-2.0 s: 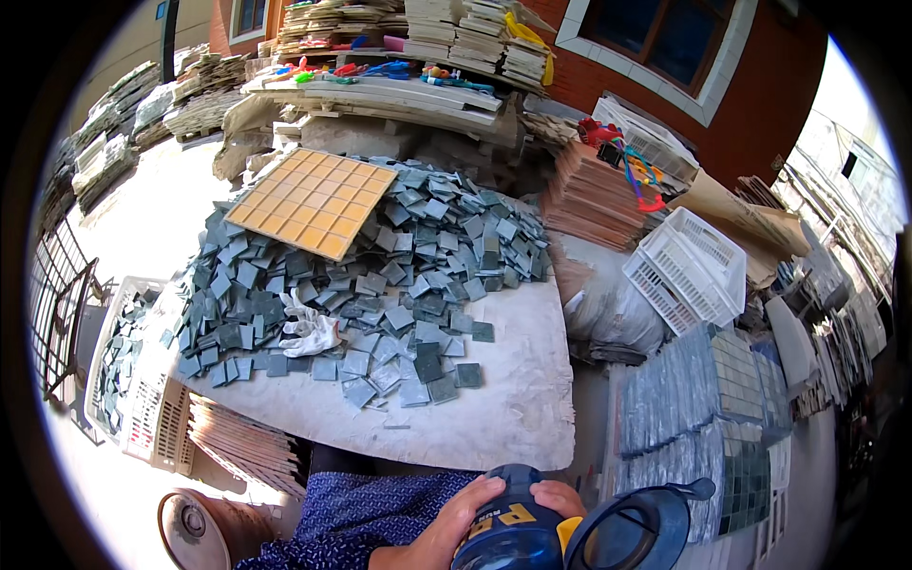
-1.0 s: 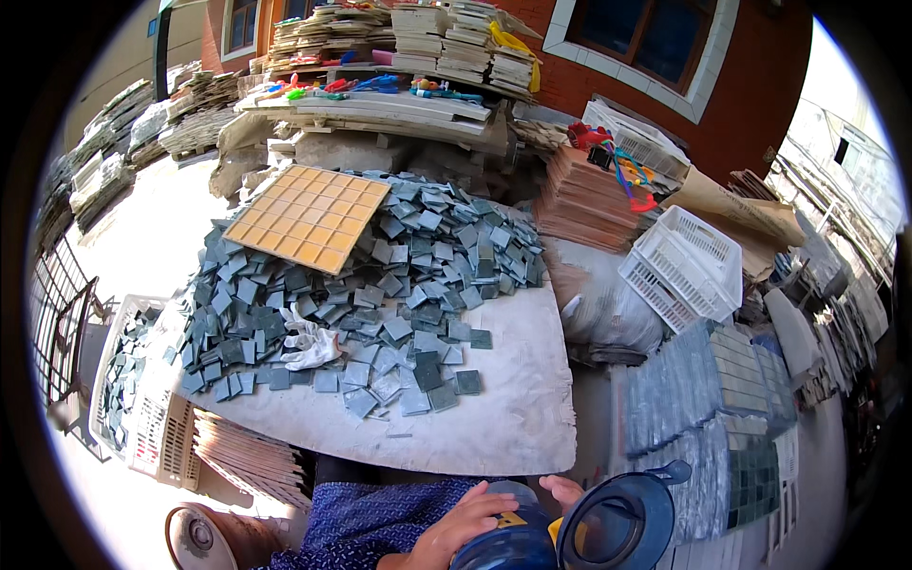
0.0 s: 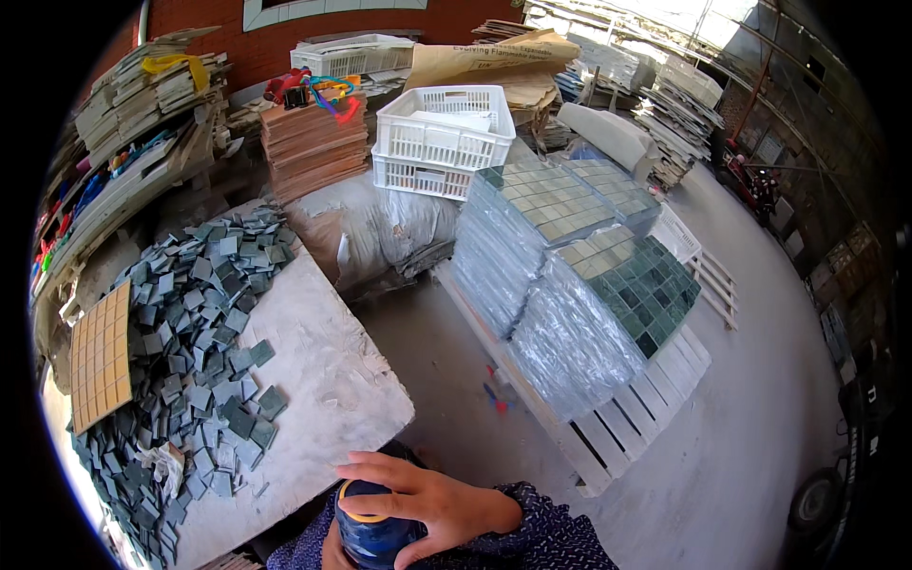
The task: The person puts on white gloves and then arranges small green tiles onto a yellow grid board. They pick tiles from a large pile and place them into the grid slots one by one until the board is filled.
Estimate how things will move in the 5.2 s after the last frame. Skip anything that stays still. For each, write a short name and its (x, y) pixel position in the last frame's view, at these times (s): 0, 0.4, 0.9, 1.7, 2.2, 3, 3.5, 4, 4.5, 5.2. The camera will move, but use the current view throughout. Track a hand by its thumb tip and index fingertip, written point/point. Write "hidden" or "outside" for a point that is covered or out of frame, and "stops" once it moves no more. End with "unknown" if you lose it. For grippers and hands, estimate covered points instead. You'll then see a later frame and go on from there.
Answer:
blue water bottle: (373, 527) (528, 436) (594, 432) hidden hidden hidden hidden hidden hidden (591, 441)
white work glove: (167, 469) (167, 469) (167, 469) (167, 469) (194, 486) (248, 535) (245, 525) (275, 480) (272, 496) (265, 480)
left hand: outside/(366, 507) (433, 510)/(406, 447) (316, 554)/(298, 532) (202, 471)/(189, 468) (182, 496)/(175, 484) (224, 528)/(222, 515) (215, 523)/(219, 516) (337, 542)/(309, 522) (315, 537)/(310, 527) (293, 529)/(281, 507)
right hand: outside/(346, 492) (499, 487)/(520, 418) (598, 434)/(623, 429) (580, 429)/(584, 421) (351, 452)/(347, 440) (235, 482)/(231, 468) (261, 499)/(259, 487) (286, 452)/(283, 451) (277, 501)/(277, 496) (234, 534)/(231, 523)

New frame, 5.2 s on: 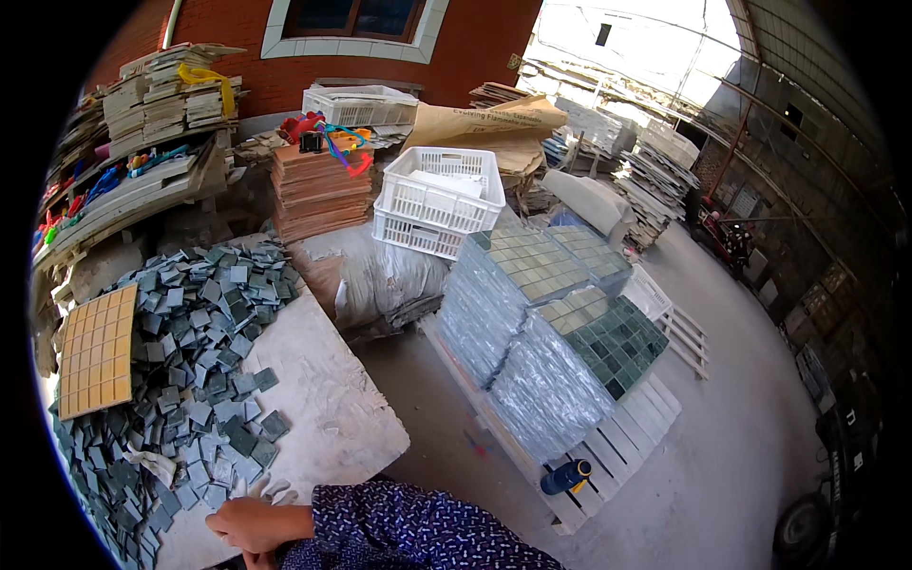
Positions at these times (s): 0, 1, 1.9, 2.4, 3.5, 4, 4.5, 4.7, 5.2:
white work glove: (268, 493) (191, 514) (206, 525) (247, 526) (239, 539) (278, 528) hidden hidden hidden
left hand: (294, 541)/(280, 521) (213, 516)/(198, 495) (229, 510)/(215, 485) (257, 500)/(244, 474) (204, 500)/(202, 498) (223, 500)/(268, 519) (242, 556)/outside (257, 561)/outside (169, 499)/(182, 467)
right hand: (231, 542)/(228, 531) outside outside (237, 488)/(238, 481) outside (303, 521)/(296, 514) (242, 528)/(255, 527) (234, 552)/(247, 546) (238, 547)/(232, 537)

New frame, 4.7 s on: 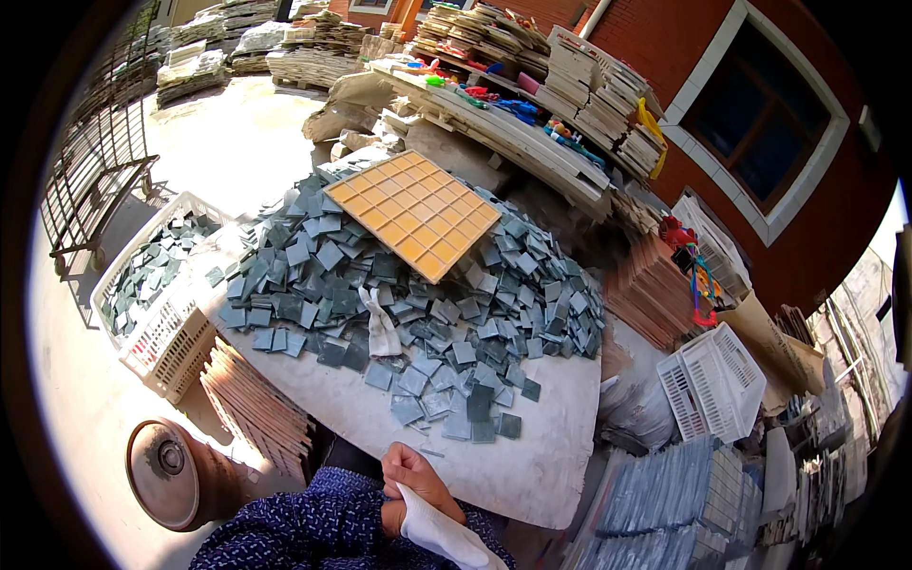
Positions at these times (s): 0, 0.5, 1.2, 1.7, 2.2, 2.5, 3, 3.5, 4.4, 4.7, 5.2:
white work glove: (380, 325) (380, 325) (378, 319) (405, 400) (410, 462) (424, 474) (430, 469) (417, 461) (447, 465) (426, 461) (417, 456)
left hand: (446, 512)/(476, 558) (376, 372)/(409, 366) (297, 404)/(337, 413) (356, 414)/(344, 384) (404, 460)/(409, 463) (402, 448)/(428, 462) (389, 428)/(420, 437) (377, 413)/(403, 417) (398, 450)/(400, 440) (431, 455)/(431, 450) (410, 428)/(410, 421)
right hand: (389, 464)/(400, 469) (392, 461)/(400, 453) (385, 352)/(386, 345) (433, 378)/(421, 375) (442, 440)/(452, 423) (436, 462)/(432, 453) (456, 457)/(458, 448) (442, 467)/(448, 465) (474, 450)/(473, 443) (449, 451)/(438, 444) (440, 457)/(440, 447)

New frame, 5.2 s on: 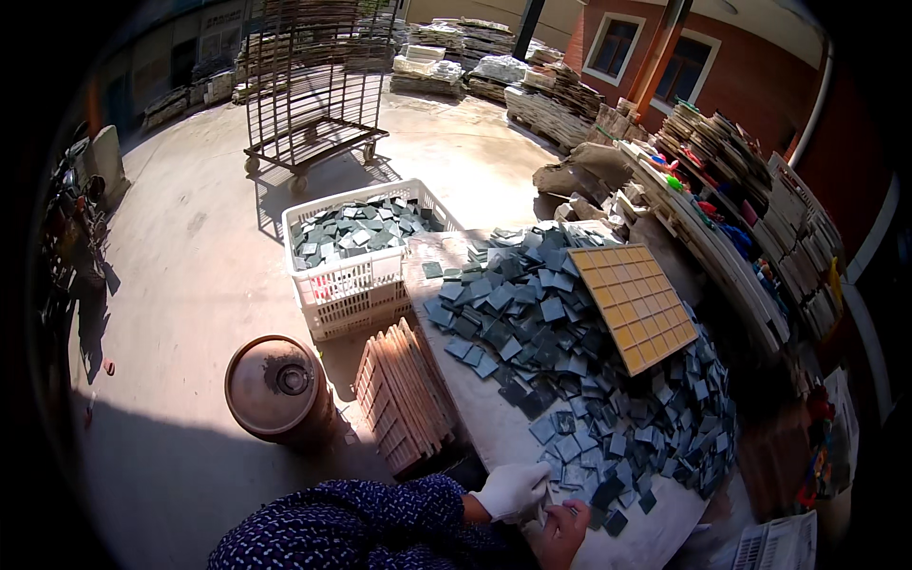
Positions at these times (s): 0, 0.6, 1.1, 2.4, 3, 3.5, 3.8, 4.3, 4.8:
white work glove: (542, 507) (546, 489) (543, 475) (539, 528) (519, 533) hidden hidden hidden hidden
left hand: (543, 482)/(545, 476) (553, 487)/(555, 482) (534, 523)/(550, 514) (546, 487)/(547, 483) (527, 506)/(525, 509) (545, 533)/(550, 521) (535, 514)/(539, 511) (527, 556)/(529, 554) (514, 552)/(514, 550)
right hand: (552, 517)/(558, 510) (495, 512)/(501, 499) (558, 478)/(554, 457) (578, 521)/(547, 497) (546, 524)/(520, 501) (512, 500)/(544, 480) (559, 495)/(562, 470) (576, 519)/(575, 479) (586, 495)/(572, 452)

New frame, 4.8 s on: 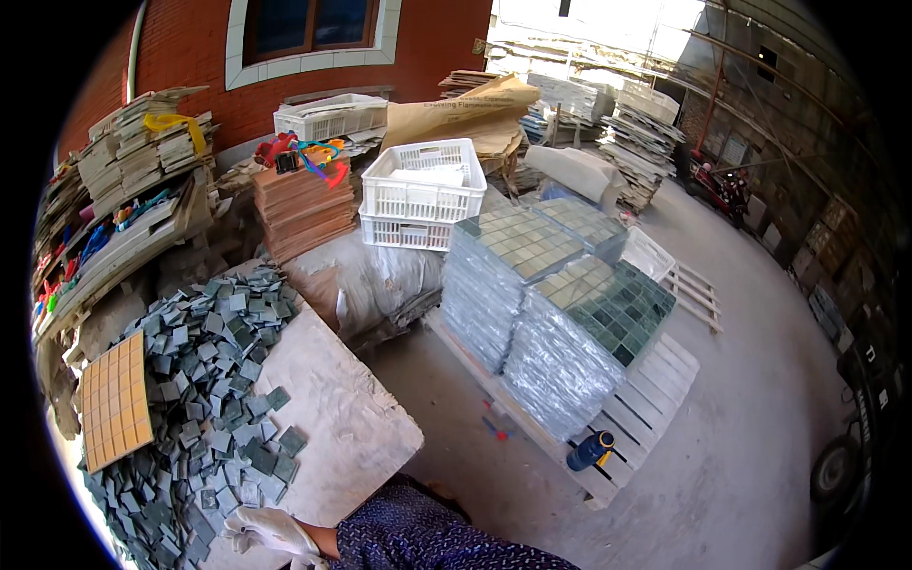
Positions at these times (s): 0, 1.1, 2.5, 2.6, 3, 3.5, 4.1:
yellow grid board: (115, 400) (115, 400) (108, 449) (139, 524) hidden outside hidden
pile of small green tiles: (195, 406) (195, 406) (195, 406) (195, 406) (195, 406) (195, 406) (192, 452)
left hand: (325, 561)/(325, 559) (330, 544)/(328, 539) (132, 477)/(131, 465) outside/(182, 569) unknown
right hand: (245, 506)/(218, 513) outside (287, 500)/(287, 519) (286, 508)/(286, 527) (290, 535)/(291, 552) (321, 501)/(307, 513) (226, 409)/(211, 390)

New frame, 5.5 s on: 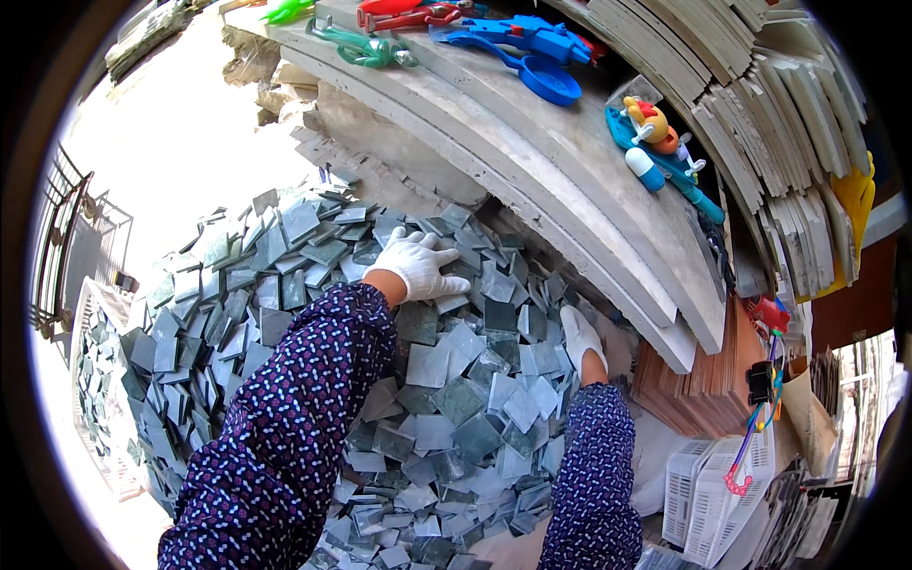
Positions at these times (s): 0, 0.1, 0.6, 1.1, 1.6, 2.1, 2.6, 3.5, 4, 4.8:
pile of small green tiles: (399, 349) (395, 348) (403, 373) (421, 410) (378, 420) (347, 387) (350, 404) (232, 382) (206, 408) (214, 436)
left hand: (466, 285)/(451, 252) (466, 288)/(453, 252) (457, 350)/(468, 313) (434, 504)/(460, 470) (362, 478)/(370, 446) (376, 395)/(372, 356) (383, 521)/(392, 503) (170, 349)/(170, 326) (157, 398)/(163, 392) (295, 557)/(278, 522)
right hand: (564, 308)/(567, 307) (555, 311)/(559, 303) (523, 375)/(529, 349) (479, 477)/(484, 451) (446, 508)/(450, 481) (442, 386)/(464, 355) (409, 507)/(421, 462) (157, 293)/(175, 257) (163, 381)/(182, 354) (347, 544)/(347, 514)

